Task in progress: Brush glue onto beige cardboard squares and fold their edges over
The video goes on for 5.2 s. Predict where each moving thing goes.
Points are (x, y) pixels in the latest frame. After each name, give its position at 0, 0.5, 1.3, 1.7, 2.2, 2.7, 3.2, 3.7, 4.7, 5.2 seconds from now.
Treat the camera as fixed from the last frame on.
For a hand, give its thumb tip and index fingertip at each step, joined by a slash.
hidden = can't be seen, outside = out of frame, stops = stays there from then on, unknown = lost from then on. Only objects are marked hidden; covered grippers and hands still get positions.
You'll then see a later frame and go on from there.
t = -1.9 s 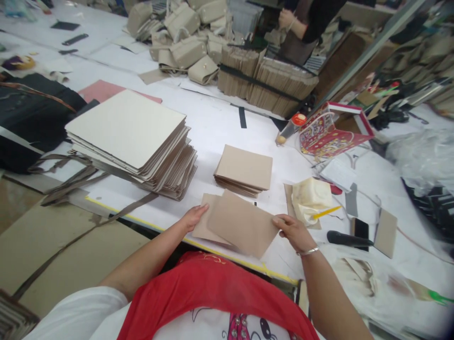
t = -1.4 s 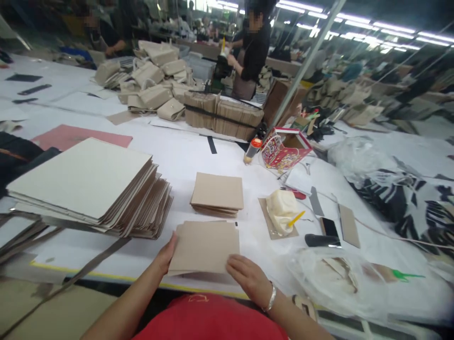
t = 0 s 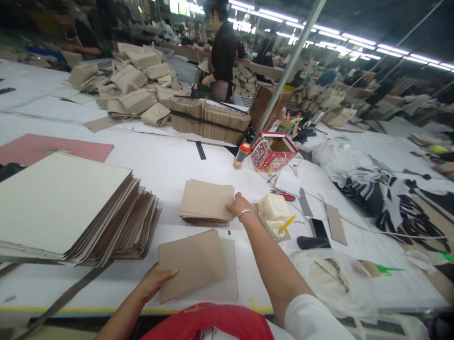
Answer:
bunch of beige cardboard squares: (192, 264) (190, 268) (185, 278) (191, 266) (184, 274) (175, 278) (179, 270) (190, 268) (176, 272) (175, 265)
thin batch of beige cardboard squares: (208, 199) (209, 200) (206, 231) hidden hidden hidden hidden hidden hidden hidden
thin batch of beige cardboard squares: hidden hidden hidden (207, 200) (207, 200) (209, 198) (226, 210) (202, 259) hidden hidden
left hand: (176, 270)/(181, 264) (174, 273)/(180, 266) (162, 255)/(175, 257) (171, 265)/(179, 260) (163, 280)/(172, 273) (155, 285)/(166, 277) (162, 268)/(171, 264) (163, 268)/(176, 264) (164, 284)/(167, 267) (160, 272)/(162, 268)
right hand: (226, 207)/(235, 199) (227, 197)/(235, 192) (225, 205)/(227, 203) (216, 224)/(219, 222) (195, 193)/(194, 174) (192, 183)/(187, 176) (223, 183)/(226, 174) unknown

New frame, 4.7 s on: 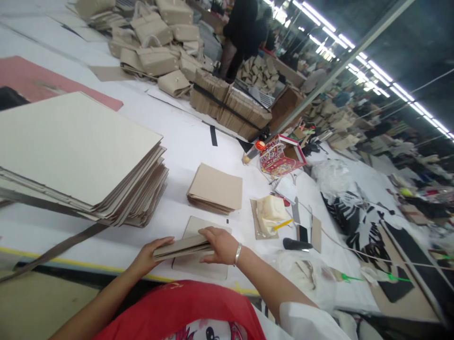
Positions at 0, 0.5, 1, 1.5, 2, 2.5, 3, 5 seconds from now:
bunch of beige cardboard squares: (184, 247) (182, 241) (186, 242) (191, 243) (187, 251) (178, 254) (173, 254) (185, 243)
thick stack of beige cardboard squares: hidden hidden hidden hidden (217, 189) (217, 189) (216, 188) (227, 162)
thin batch of beige cardboard squares: (216, 187) (216, 187) (218, 184) (193, 240) hidden hidden hidden hidden
left hand: (171, 256)/(174, 241) (169, 244)/(168, 241) (171, 240)/(175, 238) (174, 240)/(179, 238) (169, 251)/(175, 246) (159, 254)/(167, 248) (154, 257)/(163, 250) (165, 245)/(167, 246)
right hand: (202, 260)/(199, 233) (227, 201)/(239, 196) (231, 196)/(234, 196) (215, 245)/(222, 247) (209, 203)/(215, 186) (201, 198)/(203, 183) (200, 199)/(203, 185) (227, 156)/(229, 142)

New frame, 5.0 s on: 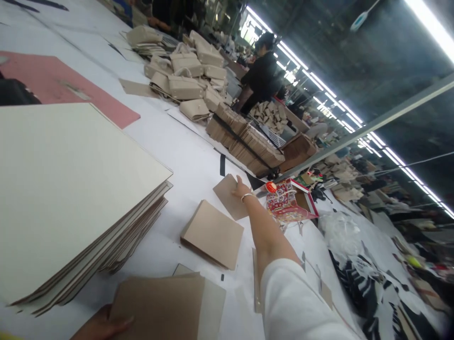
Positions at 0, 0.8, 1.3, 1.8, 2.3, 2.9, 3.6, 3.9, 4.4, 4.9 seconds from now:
bunch of beige cardboard squares: (157, 309) hidden hidden (169, 311) outside outside stops
thick stack of beige cardboard squares: (231, 196) (237, 191) (237, 190) (264, 179) (303, 240) (227, 314) (205, 332) (202, 327) (211, 324) (216, 334)
right hand: (233, 192)/(238, 178) (239, 201)/(240, 197) (241, 201)/(242, 199) (268, 197)/(270, 189) (333, 281)/(325, 255) outside/(259, 306) outside outside/(223, 338) outside/(228, 326) outside

